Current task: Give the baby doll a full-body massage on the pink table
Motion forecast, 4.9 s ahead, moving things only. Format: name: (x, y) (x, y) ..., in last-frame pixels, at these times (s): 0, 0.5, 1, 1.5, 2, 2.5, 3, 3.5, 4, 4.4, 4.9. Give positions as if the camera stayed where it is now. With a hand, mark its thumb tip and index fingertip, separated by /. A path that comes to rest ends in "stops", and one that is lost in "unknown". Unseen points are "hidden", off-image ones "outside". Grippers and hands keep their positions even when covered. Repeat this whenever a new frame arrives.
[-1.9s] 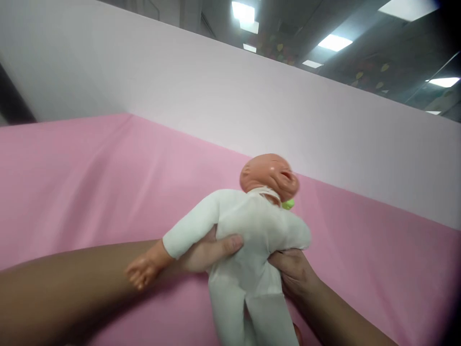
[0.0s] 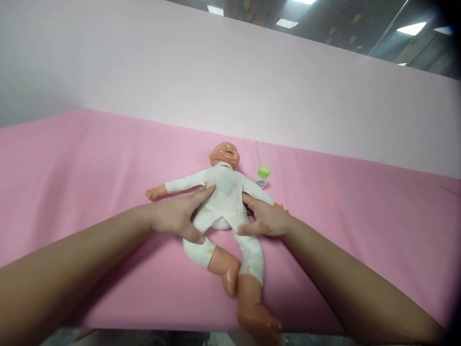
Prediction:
left hand: (203, 239)/(210, 184) (190, 238)/(214, 186) (207, 249)/(212, 185) (214, 220)/(216, 188) (224, 236)/(219, 189) (231, 237)/(229, 194) (230, 236)/(219, 222) (221, 146)/(219, 145) (223, 152)/(218, 146) (223, 153)/(219, 146) (215, 153)/(215, 146)
right hand: (239, 233)/(227, 198) (228, 225)/(229, 196) (224, 217)/(233, 192) (236, 212)/(232, 201) (233, 219)/(224, 201) (229, 229)/(220, 204) (228, 245)/(217, 233) (233, 155)/(237, 146) (227, 152)/(230, 148) (225, 151)/(231, 149) (232, 159)/(233, 149)

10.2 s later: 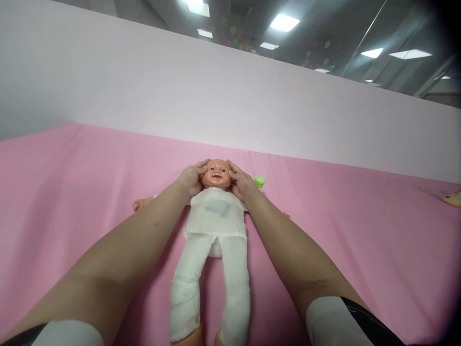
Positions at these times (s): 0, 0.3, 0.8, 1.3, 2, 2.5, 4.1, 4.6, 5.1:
left hand: (211, 168)/(211, 160) (217, 168)/(214, 160) (215, 164)/(214, 160) (207, 165)/(209, 162) (219, 179)/(213, 167) unknown
right hand: (228, 171)/(228, 161) (223, 168)/(227, 161) (227, 165)/(226, 162) (232, 167)/(228, 165) (216, 177)/(224, 172) (222, 174)/(224, 170) (222, 174)/(230, 165) (226, 171)/(230, 165) (225, 172)/(224, 171)

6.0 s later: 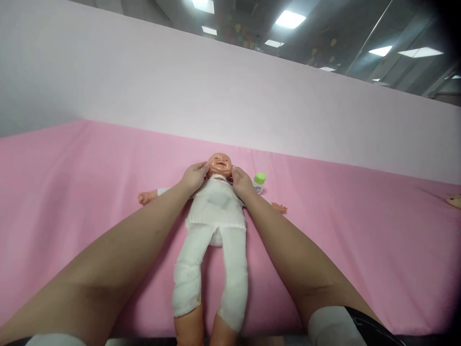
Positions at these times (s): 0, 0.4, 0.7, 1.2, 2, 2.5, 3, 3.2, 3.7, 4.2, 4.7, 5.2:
left hand: (211, 162)/(214, 167) (220, 171)/(215, 167) (218, 170)/(216, 166) (217, 166)/(216, 167) (212, 163)/(214, 166) (220, 173)/(216, 167) (210, 163)/(212, 169) (206, 163)/(210, 171) (206, 162)/(204, 160) (250, 166)/(247, 167) (252, 163)/(254, 170) (228, 155)/(233, 165)
right hand: (232, 165)/(227, 167) (218, 173)/(228, 169) (222, 171)/(227, 169) (226, 167)/(226, 169) (231, 167)/(226, 169) (219, 174)/(228, 171) (232, 167)/(226, 170) (232, 168)/(229, 164) (251, 184)/(248, 168) (255, 185)/(256, 167) (256, 185)/(256, 167) (214, 204)/(224, 168)

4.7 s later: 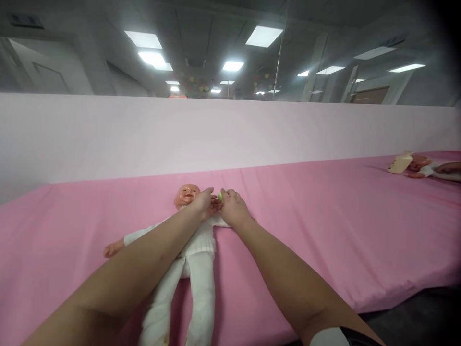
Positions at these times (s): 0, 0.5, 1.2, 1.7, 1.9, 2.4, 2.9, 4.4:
left hand: (215, 189)/(218, 195) (187, 189)/(193, 197) (190, 192)/(208, 197) (176, 188)/(195, 192) (183, 189)/(201, 192) (180, 189)/(199, 193) (187, 192)/(206, 196) (180, 227)/(180, 217)
right hand: (224, 207)/(222, 191) (177, 239)/(181, 203) (175, 252)/(185, 206) (173, 258)/(176, 216) (172, 262)/(180, 210) (178, 243)/(183, 210) (177, 250)/(183, 207) (170, 294)/(158, 260)

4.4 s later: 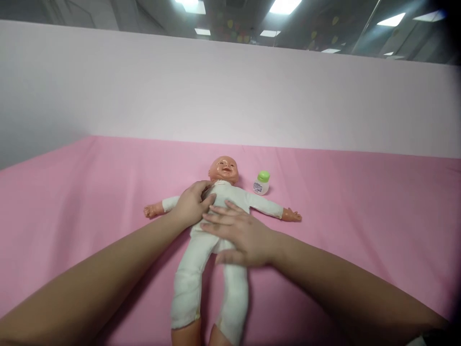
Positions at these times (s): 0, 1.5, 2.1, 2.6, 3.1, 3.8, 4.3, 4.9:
left hand: (215, 196)/(215, 185) (212, 189)/(216, 187) (212, 190)/(216, 187) (242, 259)/(258, 246) (224, 206)/(230, 192) (211, 190)/(214, 193) (214, 192)/(218, 190) (230, 215)/(238, 196)
right hand: (213, 263)/(199, 227) (215, 244)/(203, 224) (221, 224)/(212, 204) (241, 193)/(232, 189) (240, 190)/(233, 190) (212, 271)/(197, 232) (237, 191)/(231, 191) (240, 185)/(231, 191)

